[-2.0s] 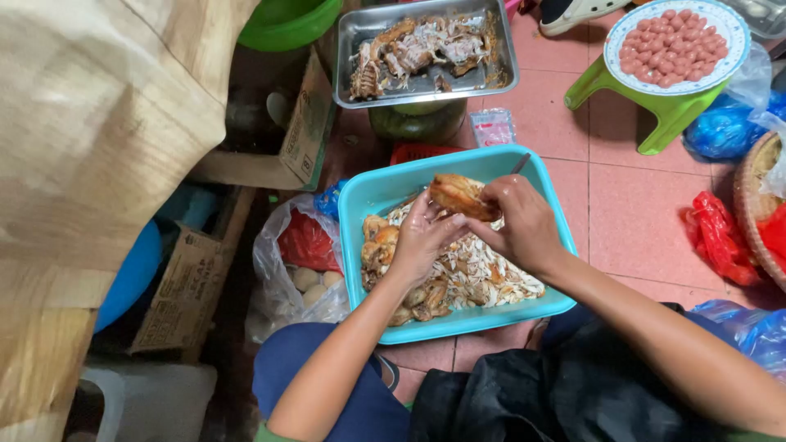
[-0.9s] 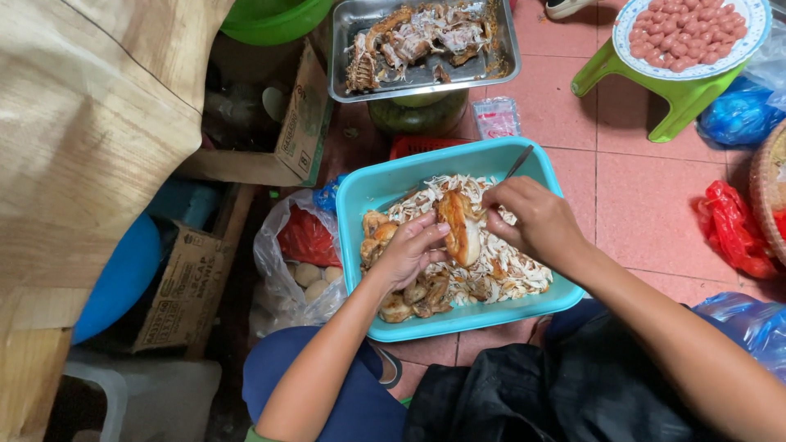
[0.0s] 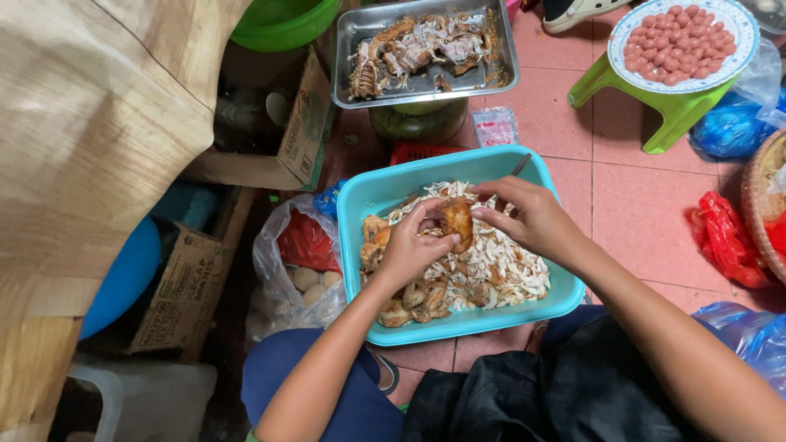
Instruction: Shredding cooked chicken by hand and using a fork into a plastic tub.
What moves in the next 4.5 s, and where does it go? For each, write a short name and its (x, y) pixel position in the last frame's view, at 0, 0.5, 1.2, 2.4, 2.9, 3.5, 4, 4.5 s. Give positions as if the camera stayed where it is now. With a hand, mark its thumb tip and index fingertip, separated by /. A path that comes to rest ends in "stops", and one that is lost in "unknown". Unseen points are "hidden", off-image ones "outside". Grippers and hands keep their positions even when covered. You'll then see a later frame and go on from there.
golden-brown chicken breast piece: (457, 223) (454, 236) (459, 222) (452, 217) (450, 213) (458, 218) (447, 213) (443, 215)
left hand: (458, 242)/(445, 203) (447, 254)/(446, 210) (460, 238)/(443, 198) (460, 232)/(447, 206) (463, 226)/(447, 201) (468, 223)/(455, 204) (448, 216)/(433, 194) (439, 216)/(422, 194)
right hand: (478, 213)/(477, 195) (475, 215)/(469, 215) (468, 234)/(469, 192) (468, 222)/(467, 201) (466, 215)/(461, 206) (473, 210)/(471, 200) (476, 208)/(477, 181) (492, 208)/(491, 202)

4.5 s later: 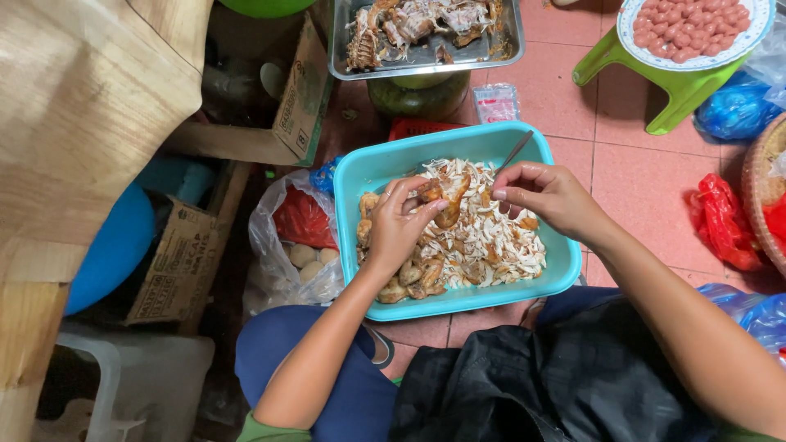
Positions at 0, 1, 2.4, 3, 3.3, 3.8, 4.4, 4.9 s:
golden-brown chicken breast piece: (446, 203) (448, 202) (445, 194) (455, 202) (445, 194) (428, 195) (454, 202) (455, 206)
left hand: (442, 204)/(425, 181) (444, 202)/(426, 180) (435, 189)/(422, 173) (456, 213)/(440, 182) (447, 203)/(430, 175) (419, 205)/(408, 172) (452, 209)/(423, 180) (458, 221)/(435, 192)
right hand: (497, 196)/(496, 189) (489, 206)/(488, 200) (461, 179)/(463, 160) (470, 178)/(481, 169) (495, 151)/(506, 145) (542, 156)/(521, 144) (465, 217)/(478, 159) (480, 209)/(487, 165)

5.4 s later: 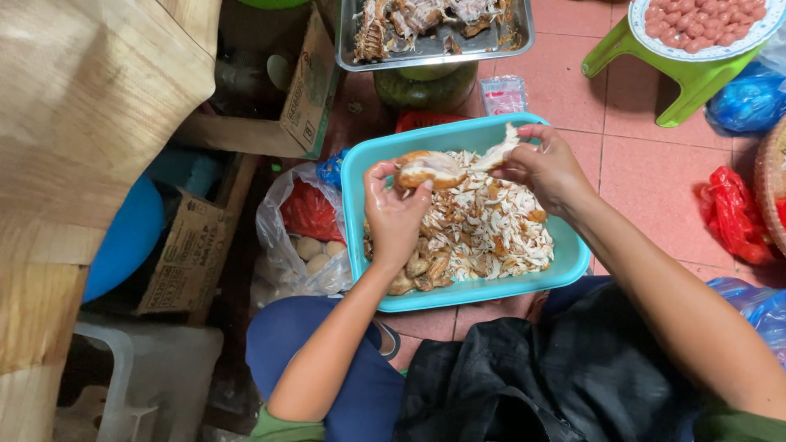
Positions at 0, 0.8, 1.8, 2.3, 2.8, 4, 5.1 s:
golden-brown chicken breast piece: (430, 171) (431, 169) (448, 174) (451, 176) (439, 170) (466, 195) (464, 256)
left hand: (429, 182)/(395, 164) (421, 171)/(396, 157) (445, 193)/(419, 153) (454, 193)/(420, 158) (446, 174)/(410, 167) (460, 212)/(440, 184) (408, 226)/(388, 168)
right hand: (507, 157)/(519, 132) (512, 160)/(512, 150) (472, 212)/(465, 181) (463, 218)/(469, 192) (459, 195)/(473, 179) (498, 205)/(501, 185) (547, 217)/(546, 192)

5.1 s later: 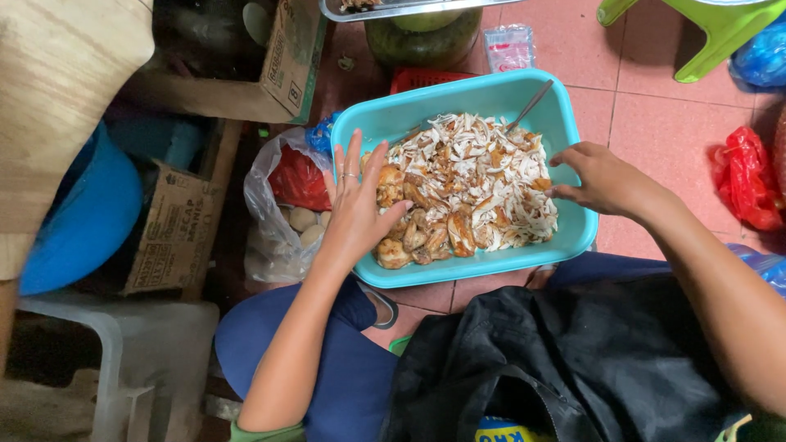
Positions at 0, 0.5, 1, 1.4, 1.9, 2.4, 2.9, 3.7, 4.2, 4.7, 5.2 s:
cooked chicken wing: (434, 227) (434, 227) (433, 215) (483, 171) (481, 175) (478, 180) (473, 177) (460, 142) (431, 143) (427, 130) (465, 137)
metal fork: (413, 131) (413, 131) (413, 131) (413, 131) (407, 148) (489, 86) (575, 99) (525, 128) (481, 144) (406, 173) (406, 173)
left hand: (408, 207)/(384, 145) (412, 172)/(389, 122) (409, 157)/(382, 114) (409, 159)/(384, 115) (415, 145)/(389, 99) (414, 167)/(408, 131) (491, 187)/(468, 200) (425, 131)/(426, 133) (414, 133)/(415, 135) (392, 127)/(397, 126) (465, 180)/(443, 118)
right hand: (557, 193)/(557, 166) (472, 224)/(471, 202) (454, 196)/(455, 193) (505, 153)/(504, 140) (431, 140)/(433, 147) (513, 107)/(499, 72) (583, 109)/(584, 98) (508, 144)/(513, 130) (460, 187)/(465, 192) (449, 139)/(443, 124) (474, 152)/(473, 125)

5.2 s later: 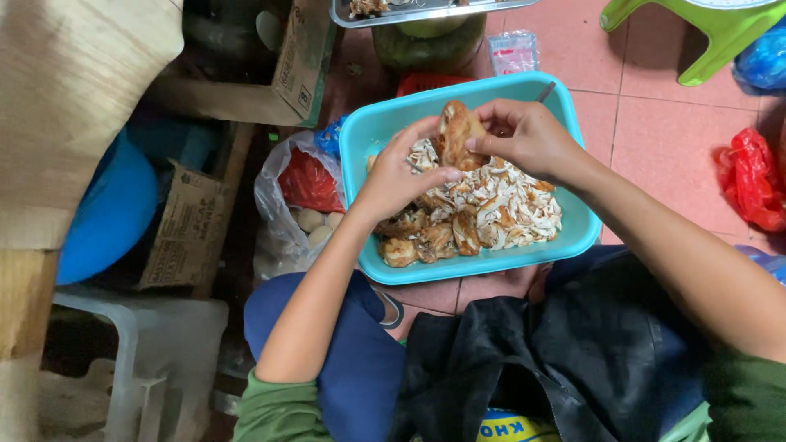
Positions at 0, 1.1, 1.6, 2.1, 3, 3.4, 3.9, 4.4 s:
cooked chicken wing: (458, 135) (449, 149) (470, 176) (489, 190) (466, 192) stops
left hand: (460, 179)/(439, 119) (464, 184)/(453, 153) (448, 214)/(456, 188) (439, 243)/(458, 207) (433, 219)/(417, 192) (326, 118)/(273, 84) (362, 150)/(372, 127) (377, 136)/(367, 96)
right hand: (469, 151)/(468, 126) (476, 164)/(465, 157) (510, 178)/(499, 169) (530, 186)/(523, 167) (525, 206)/(516, 180) (569, 152)/(553, 122) (527, 201)/(515, 187) (444, 230)/(451, 229)

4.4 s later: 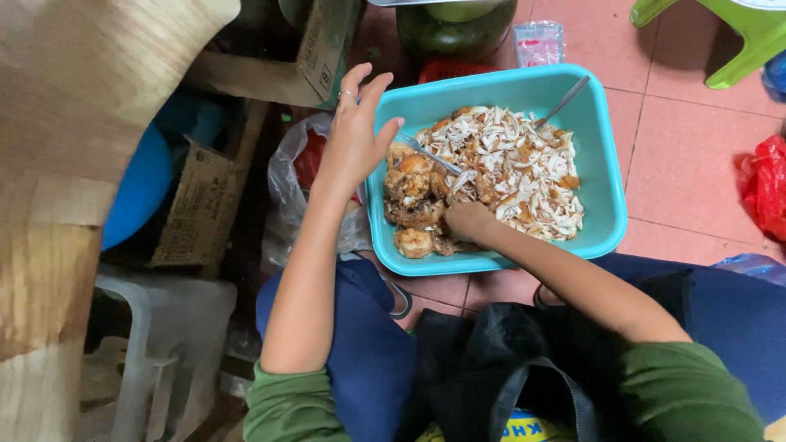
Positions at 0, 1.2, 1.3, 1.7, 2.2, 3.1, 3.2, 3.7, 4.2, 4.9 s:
small browned chicken piece: (450, 239) (465, 154) (467, 154) (464, 161) (475, 147) (505, 159) (502, 162) (507, 159) (491, 148) (491, 148)
left hand: (396, 122)/(389, 80) (461, 176)/(449, 163) (455, 166)/(451, 155) (450, 159)/(444, 155) (438, 145)/(442, 140) (458, 164)/(461, 149) (460, 170)/(464, 152) (443, 151)/(444, 129) (431, 120)/(426, 102) (426, 210)/(421, 202)
right hand: (455, 222)/(462, 221) (472, 158)/(491, 146) (472, 158)/(490, 145) (466, 166)/(464, 141) (505, 144)/(512, 122) (548, 159)/(559, 143) (543, 163)/(554, 146) (532, 164)/(546, 149) (499, 185)/(504, 175) (497, 192)/(503, 182)

